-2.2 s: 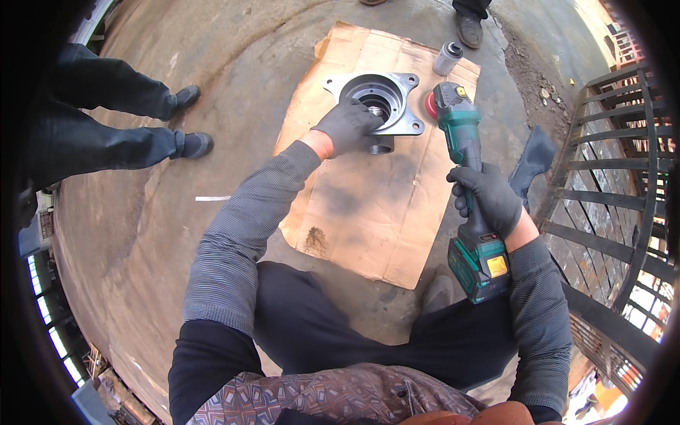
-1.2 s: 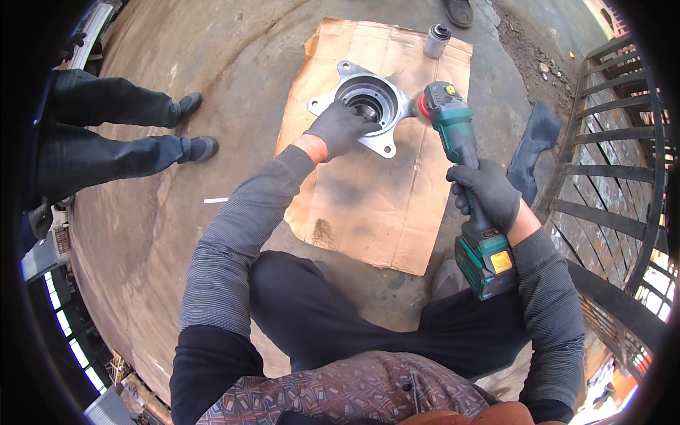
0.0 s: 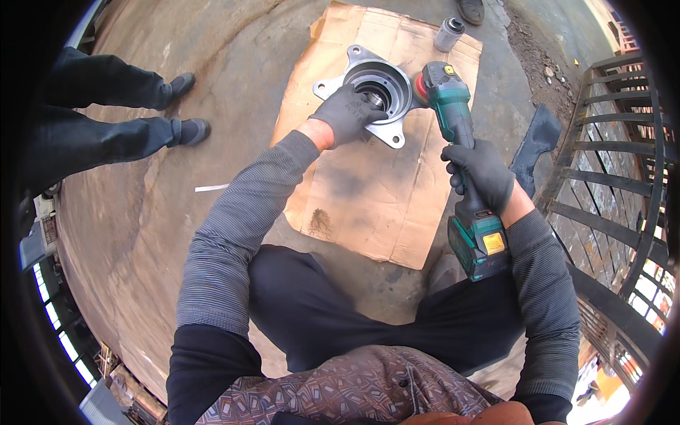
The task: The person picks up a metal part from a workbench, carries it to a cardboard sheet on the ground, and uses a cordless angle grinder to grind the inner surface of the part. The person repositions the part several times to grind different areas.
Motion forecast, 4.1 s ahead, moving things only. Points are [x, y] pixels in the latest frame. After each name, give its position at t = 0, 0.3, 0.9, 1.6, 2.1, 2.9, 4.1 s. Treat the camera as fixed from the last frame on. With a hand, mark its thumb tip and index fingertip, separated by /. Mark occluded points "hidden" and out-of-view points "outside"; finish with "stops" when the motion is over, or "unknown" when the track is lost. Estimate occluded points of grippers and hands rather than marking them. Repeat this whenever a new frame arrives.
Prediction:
silver flanged metal housing: [375, 95] [376, 94] [374, 94] [358, 83] [383, 99] [376, 102] [377, 105]
green cordless angle grinder: [464, 157] [462, 172] [476, 179] [497, 152] [495, 173] [471, 202] [468, 207]
left hand: [364, 128]/[383, 118] [362, 128]/[381, 117] [365, 119]/[380, 116] [392, 121]/[387, 103] [376, 132]/[388, 115] [373, 131]/[383, 120] [372, 133]/[378, 128]
right hand: [446, 153]/[450, 158] [446, 170]/[450, 174] [460, 179]/[463, 181] [483, 142]/[483, 144] [480, 166]/[481, 168] [453, 200]/[456, 204] [453, 208]/[455, 211]

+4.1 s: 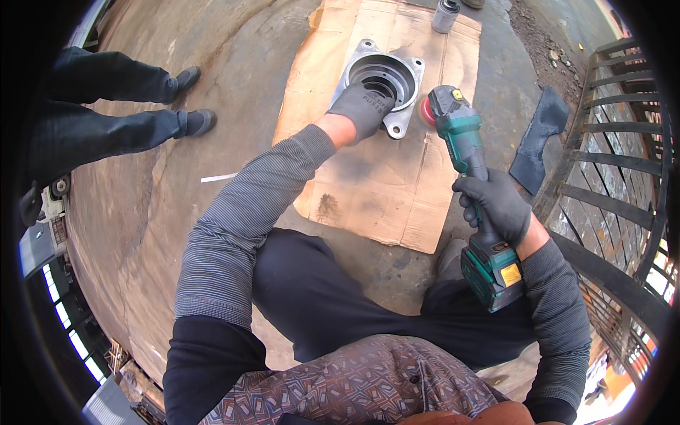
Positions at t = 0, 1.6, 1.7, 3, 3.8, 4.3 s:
silver flanged metal housing: [379, 86] [377, 94] [377, 94] [376, 100] [370, 90] [362, 115]
green cordless angle grinder: [475, 183] [476, 162] [476, 161] [463, 138] [491, 129] [487, 163]
left hand: [375, 114]/[382, 109] [373, 121]/[379, 121] [372, 122]/[379, 122] [371, 131]/[381, 126] [410, 118]/[397, 101] [366, 154]/[380, 135]
right hand: [459, 184]/[461, 188] [457, 158]/[462, 163] [457, 157]/[462, 161] [444, 135]/[448, 141] [475, 119]/[476, 123] [470, 161]/[471, 164]

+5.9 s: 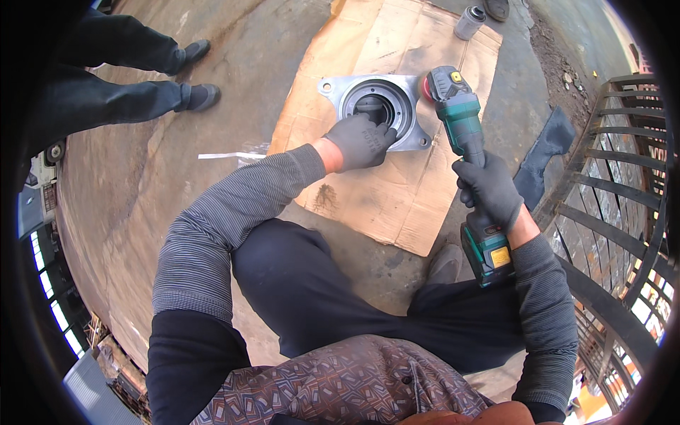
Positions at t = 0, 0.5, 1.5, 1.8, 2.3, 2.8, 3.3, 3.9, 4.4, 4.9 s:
green cordless angle grinder: [474, 161] [464, 161] [450, 134] [463, 150] [482, 163] [457, 155] [444, 153] [476, 157] [478, 171] [476, 188]
left hand: [376, 146]/[384, 138] [376, 148]/[384, 140] [375, 150]/[380, 141] [377, 148]/[380, 141] [379, 149]/[381, 138] [359, 150]/[382, 135] [357, 152]/[380, 138] [372, 154]/[381, 138] [376, 154]/[367, 144] [379, 152]/[367, 144]
right hand: [456, 165]/[461, 169] [448, 167]/[452, 170] [428, 142]/[436, 145] [445, 156]/[451, 159] [464, 165]/[469, 167] [440, 159]/[446, 163] [426, 163]/[432, 161] [458, 161]/[463, 164] [460, 173]/[465, 175] [459, 191]/[462, 190]

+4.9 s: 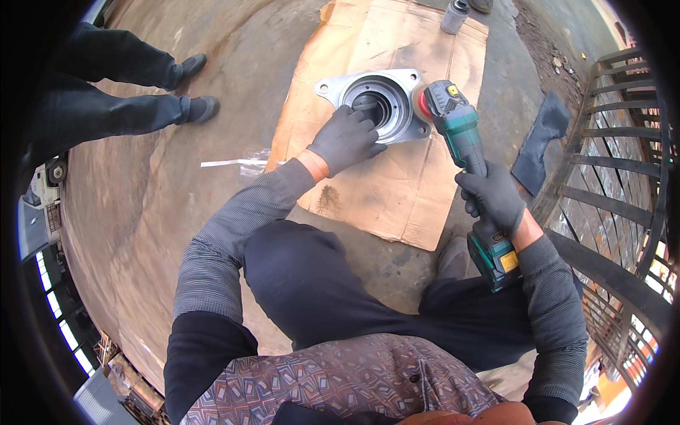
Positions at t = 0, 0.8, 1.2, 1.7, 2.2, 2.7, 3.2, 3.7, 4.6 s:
green cordless angle grinder: [476, 173] [489, 168] [467, 183] [454, 194] [463, 192] [470, 165] [453, 141] [426, 144] [419, 165]
left hand: [377, 148]/[366, 141] [380, 156]/[366, 85] [348, 115]/[353, 79] [337, 109]/[340, 78] [336, 109]/[340, 77] [332, 110]/[325, 80] [320, 95]/[329, 75] [320, 80]/[322, 64] [325, 76]/[329, 63]
right hand: [459, 178]/[462, 177] [469, 169]/[474, 170] [455, 197]/[459, 192] [444, 212]/[450, 206] [453, 212]/[457, 205] [457, 177]/[462, 174] [436, 150]/[444, 152] [412, 158]/[417, 157] [411, 188]/[418, 187]

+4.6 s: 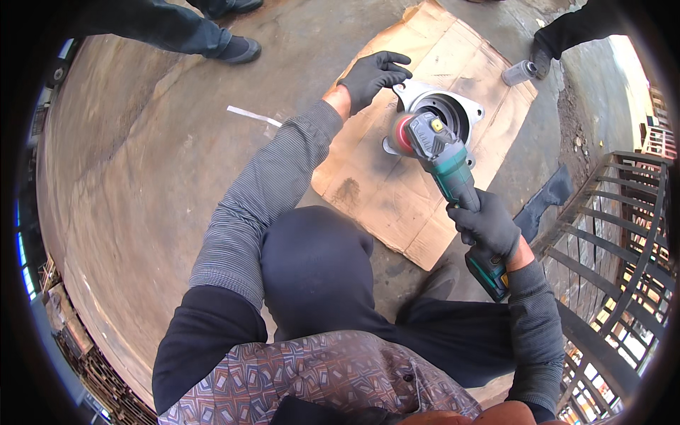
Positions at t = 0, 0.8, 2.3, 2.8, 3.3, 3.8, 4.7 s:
green cordless angle grinder: [463, 194] [479, 214] [475, 186] [480, 192] [464, 181] [465, 177] [484, 185]
left hand: [403, 75]/[408, 64] [393, 76]/[399, 62] stops
right hand: [452, 212]/[454, 212] [471, 230]/[472, 226] [465, 197]/[464, 194] [469, 205]/[468, 200] [455, 194]/[458, 187] [456, 190]/[457, 185] [469, 197]/[469, 191]

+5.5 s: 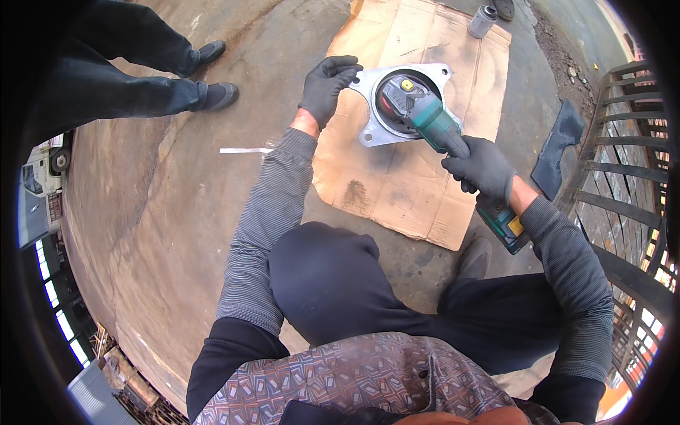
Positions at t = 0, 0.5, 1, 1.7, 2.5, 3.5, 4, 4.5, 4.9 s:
left hand: [352, 72]/[354, 61] [352, 74]/[353, 62] [346, 80]/[347, 67] [340, 79]/[340, 69] [346, 77]/[347, 66] [350, 75]/[351, 63] [349, 74]/[350, 62] [355, 71]/[357, 60] [355, 73]/[357, 62]
right hand: [447, 164]/[448, 160] [452, 160]/[454, 155] [447, 164]/[447, 161] [449, 182]/[448, 178] [442, 169]/[441, 165] [446, 166]/[448, 164] [445, 167]/[447, 165] [461, 164]/[463, 161] [455, 162]/[457, 160]

